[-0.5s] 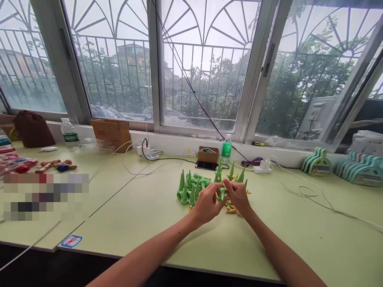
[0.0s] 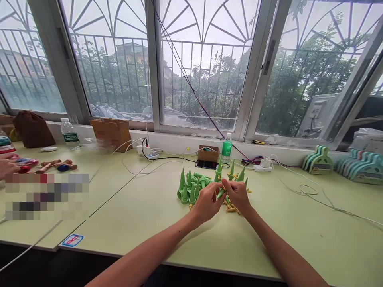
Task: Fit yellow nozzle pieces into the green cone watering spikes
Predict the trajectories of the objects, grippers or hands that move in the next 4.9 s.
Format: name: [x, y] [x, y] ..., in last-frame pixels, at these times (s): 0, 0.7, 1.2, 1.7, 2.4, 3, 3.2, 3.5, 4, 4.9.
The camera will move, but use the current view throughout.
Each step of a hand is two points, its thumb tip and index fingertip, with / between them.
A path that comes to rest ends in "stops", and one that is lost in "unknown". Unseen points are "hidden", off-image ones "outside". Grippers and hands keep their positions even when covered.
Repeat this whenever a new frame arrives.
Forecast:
green cone watering spike: [221, 192] [223, 192] [217, 178] [209, 157] [211, 171] stops
left hand: [224, 194]/[225, 191] [226, 195]/[226, 195] [220, 182]/[213, 189] [211, 158]/[208, 161] [214, 172]/[211, 170] [215, 170]/[213, 170] [215, 165]/[214, 164] [209, 176]/[207, 174] unknown
right hand: [222, 180]/[229, 195] [229, 177]/[237, 192] [229, 181]/[231, 196] [209, 197]/[215, 210] [207, 197]/[215, 211] [207, 196]/[216, 209] stops

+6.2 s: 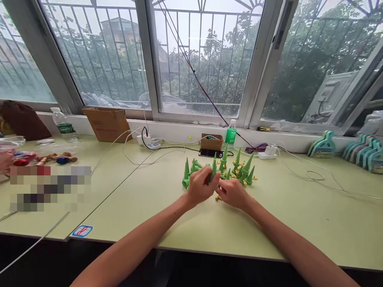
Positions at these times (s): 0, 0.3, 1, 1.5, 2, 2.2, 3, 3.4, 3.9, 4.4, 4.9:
green cone watering spike: [214, 169] [221, 183] [218, 182] [218, 179] [217, 182] [218, 182] [217, 179] [216, 178] [215, 178] stops
left hand: [218, 174]/[209, 183] [225, 184]/[216, 192] [221, 180]/[216, 188] [221, 177]/[217, 184] [221, 175]/[215, 182] [221, 174]/[213, 182] [219, 175]/[221, 175] [220, 177]/[222, 173] [220, 177]/[220, 174] [219, 176]/[220, 174] [219, 179]/[220, 177]
right hand: [217, 187]/[222, 193] [219, 199]/[217, 200] [222, 191]/[214, 191] [229, 181]/[225, 177] [230, 183]/[225, 183] [230, 183]/[225, 184] [230, 182]/[226, 184] [228, 183]/[224, 185] stops

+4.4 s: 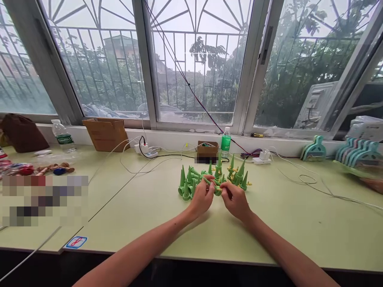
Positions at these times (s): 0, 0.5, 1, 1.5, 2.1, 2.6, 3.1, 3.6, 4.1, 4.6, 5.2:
green cone watering spike: [211, 185] [212, 187] [212, 188] [214, 190] [214, 189] [215, 189] [213, 187] [218, 187] [220, 186] [222, 192] [221, 193]
yellow nozzle piece: [218, 188] [218, 188] [218, 188] [219, 188] [219, 188] [219, 188] [218, 187] hidden hidden hidden [225, 184]
left hand: [214, 182]/[215, 181] [214, 185]/[215, 184] [214, 186]/[216, 186] [214, 185]/[215, 185] [216, 189]/[219, 190] [217, 190]/[220, 192] [215, 187]/[217, 188] [219, 190]/[226, 188] [214, 183]/[217, 184] [220, 187]/[218, 183] [222, 193]/[220, 186]
right hand: [224, 188]/[221, 191] [222, 189]/[219, 191] [222, 188]/[218, 188] [222, 187]/[218, 187] [222, 188]/[218, 187] [222, 187]/[218, 187] [220, 188]/[218, 186] [222, 187]/[219, 186] [227, 183]/[224, 182] stops

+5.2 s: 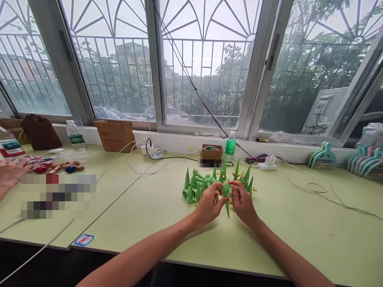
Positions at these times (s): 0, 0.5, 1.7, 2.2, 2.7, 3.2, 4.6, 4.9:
green cone watering spike: [226, 198] [226, 194] [224, 193] [224, 188] stops
left hand: [227, 198]/[225, 190] [226, 194]/[223, 186] [222, 188]/[222, 204] [228, 195]/[225, 198] [226, 197]/[229, 193] [223, 195]/[226, 188] [228, 195]/[223, 197] [227, 195]/[224, 198]

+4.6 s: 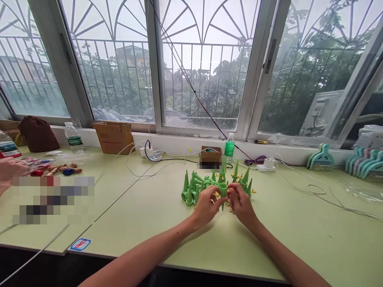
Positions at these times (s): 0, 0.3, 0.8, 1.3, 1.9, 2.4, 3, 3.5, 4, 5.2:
left hand: [227, 198]/[222, 199] [226, 197]/[223, 200] [226, 196]/[227, 196] [226, 195]/[223, 195] [216, 184]/[222, 207] [220, 187]/[222, 202] [228, 200]/[221, 201] [227, 203]/[225, 200] [223, 203]/[229, 199] [227, 196]/[221, 193]
right hand: [231, 189]/[227, 189] [230, 189]/[227, 193] [230, 188]/[229, 198] [231, 189]/[232, 200] [229, 191]/[229, 201] [228, 190]/[227, 200] [229, 190]/[230, 201] stops

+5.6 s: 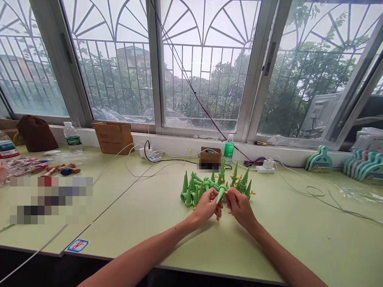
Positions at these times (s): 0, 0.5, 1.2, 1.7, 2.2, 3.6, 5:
green cone watering spike: [221, 194] [221, 195] [223, 198] [225, 201] [225, 199] [224, 194] [220, 195]
left hand: [225, 192]/[219, 199] [220, 187]/[224, 203] [223, 192]/[222, 202] [226, 196]/[220, 204] [228, 202]/[219, 203] [227, 201]/[224, 201] [217, 186]/[222, 210]

